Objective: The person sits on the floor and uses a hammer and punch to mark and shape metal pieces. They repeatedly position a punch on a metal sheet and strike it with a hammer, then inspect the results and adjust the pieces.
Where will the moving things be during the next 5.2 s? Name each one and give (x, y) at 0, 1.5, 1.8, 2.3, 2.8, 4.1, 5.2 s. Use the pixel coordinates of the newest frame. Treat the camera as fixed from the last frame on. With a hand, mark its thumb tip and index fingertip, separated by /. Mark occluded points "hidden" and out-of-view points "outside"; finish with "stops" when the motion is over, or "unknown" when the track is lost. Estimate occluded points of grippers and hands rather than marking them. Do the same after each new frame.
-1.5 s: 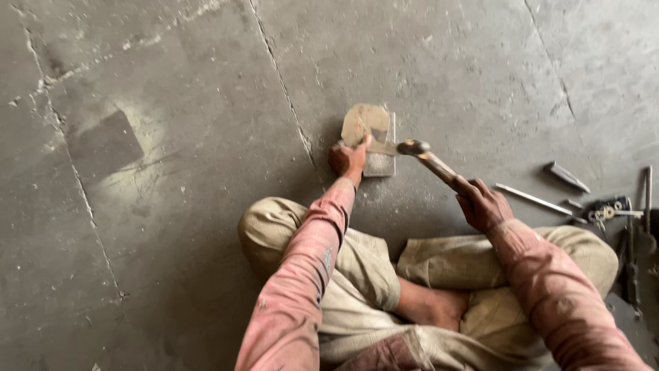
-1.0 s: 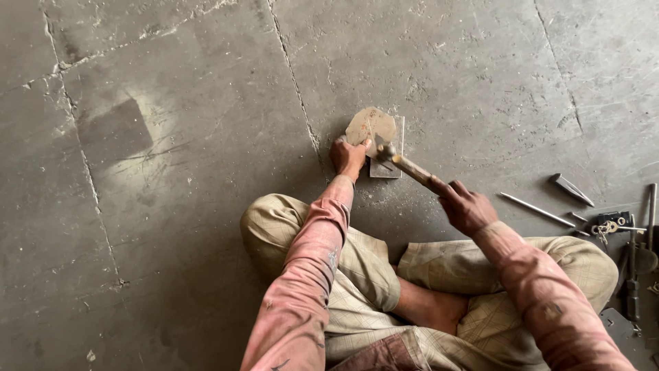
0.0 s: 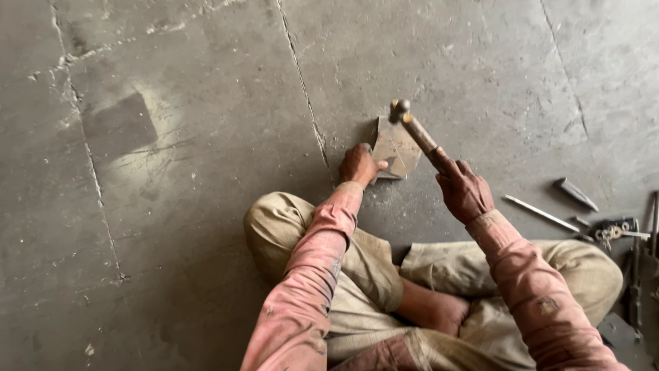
ball-peen hammer with wooden handle: (424, 141) (474, 251) stops
small brass keyhole plate: hidden hidden hidden (581, 289) (461, 204) (474, 228) (471, 234)
thin metal pin: hidden hidden hidden hidden hidden (656, 322) (502, 230)
left hand: (387, 162)/(369, 153) (394, 158)/(378, 146) (413, 156)/(402, 144) (604, 295)/(607, 298) (472, 212)/(471, 203) (467, 226)/(473, 216) (465, 231)/(470, 221)
right hand: (438, 176)/(438, 148) outside outside outside outside (657, 344)/(653, 343) (497, 238)/(494, 238)

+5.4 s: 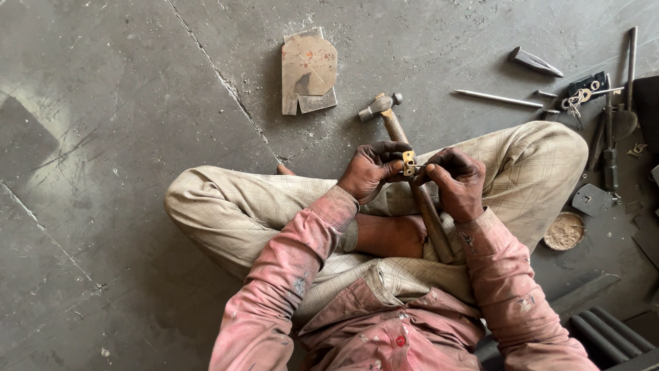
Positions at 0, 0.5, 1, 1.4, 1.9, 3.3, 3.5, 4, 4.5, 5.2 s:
small brass keyhole plate: (409, 164) (408, 164) (409, 164) (409, 165) (406, 165) (392, 164) (379, 166) (358, 153) (323, 89) (315, 91)
thin metal pin: (421, 166) (420, 169) (423, 164) (421, 165) hidden (546, 266) (546, 266) (546, 266) hidden hidden
left hand: (401, 163)/(408, 148) (400, 162)/(407, 150) (401, 163)/(407, 150) (400, 164)/(406, 151) (398, 164)/(403, 150) (396, 187)/(396, 158) (378, 187)/(380, 156) (348, 154)/(346, 149) (312, 87)/(312, 88) (306, 89)/(304, 92)
right hand: (429, 166)/(428, 166) (432, 168)/(430, 166) (436, 163)/(433, 163) (430, 166)/(428, 163) (463, 164)/(459, 167) (428, 164)/(425, 158) (388, 152)/(387, 153) (366, 141)/(367, 139) (329, 85)/(330, 81) (321, 84)/(323, 81)

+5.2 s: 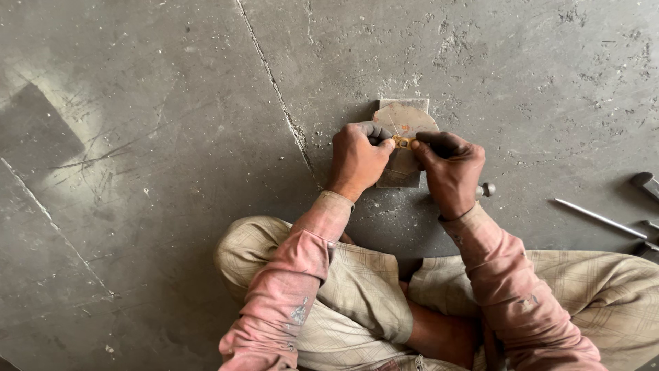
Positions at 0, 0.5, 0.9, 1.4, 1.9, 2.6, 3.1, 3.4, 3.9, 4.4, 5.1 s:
small brass keyhole plate: (403, 142) (400, 145) (399, 146) (399, 147) (402, 156) outside outside outside stops
left hand: (394, 139)/(389, 141) (390, 142)/(386, 144) (390, 144)/(386, 146) (389, 143)/(385, 145) (392, 142)/(390, 145) (364, 149)/(354, 159) (374, 145)/(363, 158) (375, 143)/(371, 154) (394, 150)/(382, 163) (385, 151)/(382, 160) (380, 155)/(370, 157)
right hand: (416, 142)/(419, 135) (413, 145)/(416, 138) (413, 146)/(416, 139) (412, 147)/(415, 140) (419, 145)/(417, 140) outside outside outside outside outside (610, 309)/(625, 303)

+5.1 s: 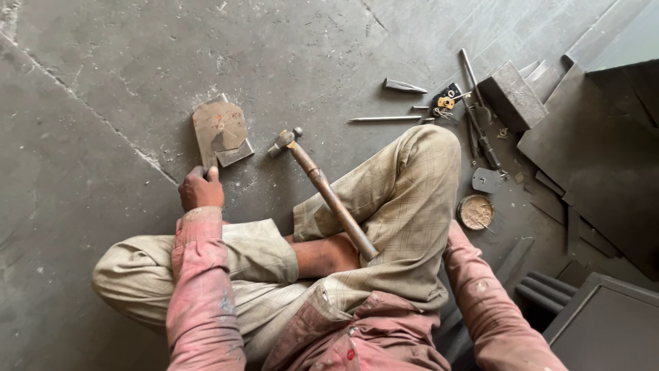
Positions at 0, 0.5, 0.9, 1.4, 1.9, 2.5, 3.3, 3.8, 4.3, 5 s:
ball-peen hammer with wooden handle: (324, 190) (324, 190) (302, 196) (277, 172) (331, 192) (364, 119) (371, 128) (369, 131) (369, 138) (356, 139)
rounded notched sheet-metal plate: (219, 129) (219, 129) (219, 129) (219, 129) (219, 129) (232, 135) (233, 140) (226, 144) stops
thick steel chisel punch: hidden hidden hidden (438, 177) (353, 155) (207, 155) (208, 152) (235, 117) (251, 129) (256, 133)
left hand: (212, 168)/(209, 175) (203, 219)/(190, 214) (303, 209)/(298, 212) (291, 168)/(295, 175) (305, 146)/(303, 138) (228, 163)/(211, 151) (220, 155)/(210, 148) (244, 124)/(241, 112) (244, 130)/(252, 126) (250, 137)/(257, 126)
right hand: (443, 192)/(445, 182) (428, 200)/(423, 185) (517, 219)/(518, 214) (423, 174)/(436, 170) (357, 157)/(351, 164) (351, 140)/(347, 123) (360, 148)/(351, 138) (357, 150)/(348, 142) (348, 143)/(347, 142) (337, 173)/(345, 163)

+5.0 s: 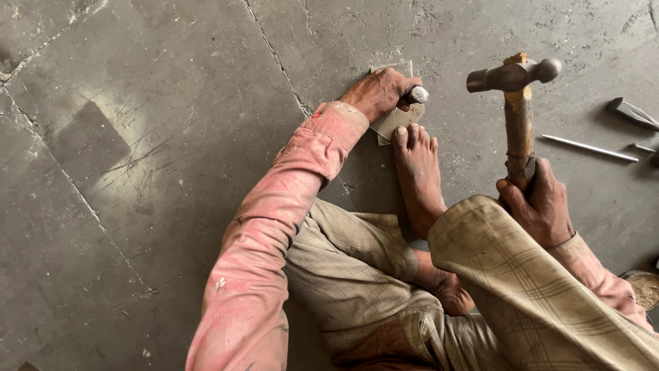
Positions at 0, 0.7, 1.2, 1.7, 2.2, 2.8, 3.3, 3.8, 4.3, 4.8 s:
ball-peen hammer with wooden handle: (520, 134) (465, 134) (465, 129) (460, 119) (459, 109) (606, 105) (569, 88) (524, 103) (611, 124) (553, 95)
thick steel chisel punch: (415, 97) (406, 92) (405, 82) (399, 84) (394, 83) (384, 83) (371, 79) (376, 87) (382, 82) (381, 86)
left hand: (407, 98)/(420, 88) (407, 90)/(415, 81) (405, 87)/(412, 73) (396, 86)/(403, 74) (402, 90)/(396, 72) (395, 88)/(388, 70) (379, 82)/(369, 68) (392, 92)/(380, 78) (399, 94)/(381, 70) (397, 89)/(377, 65)
right hand: (499, 181)/(514, 172) (461, 164)/(474, 152) (478, 165)/(488, 150) (429, 145)/(430, 124) (423, 142)/(423, 128) (404, 142)/(404, 126) (527, 143)/(551, 130) (504, 154)/(522, 146) (401, 136)/(403, 119) (421, 139)/(424, 125)

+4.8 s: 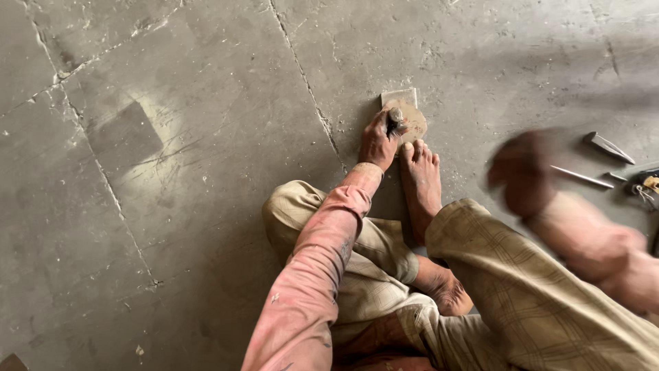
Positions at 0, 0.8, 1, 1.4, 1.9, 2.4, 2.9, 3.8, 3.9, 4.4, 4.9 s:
ball-peen hammer with wooden handle: (530, 129) (520, 120) (582, 174) (480, 124) (602, 150) (606, 100) (450, 149) (550, 120) (631, 191) (539, 130) (537, 119)
thick steel chisel punch: (394, 121) (396, 115) (396, 113) (400, 116) (407, 109) (403, 113) (399, 122) (411, 119) (414, 122) (393, 110) (393, 116)
left hand: (407, 124)/(391, 105) (418, 122)/(397, 113) (418, 121)/(397, 111) (420, 121)/(402, 104) (418, 125)/(405, 107) (414, 123)/(402, 110) (411, 129)/(406, 113) (403, 124)/(418, 113) (400, 123)/(417, 110) (410, 119)/(403, 115) (415, 124)/(395, 113)
right hand: (427, 164)/(430, 153) (506, 162)/(516, 157) (431, 164)/(434, 151) (487, 174)/(503, 165) (407, 161)/(407, 148) (505, 151)/(513, 140) (411, 166)/(411, 153) (414, 170)/(413, 154) (415, 170)/(413, 154) (517, 175)/(533, 167) (494, 170)/(506, 159)

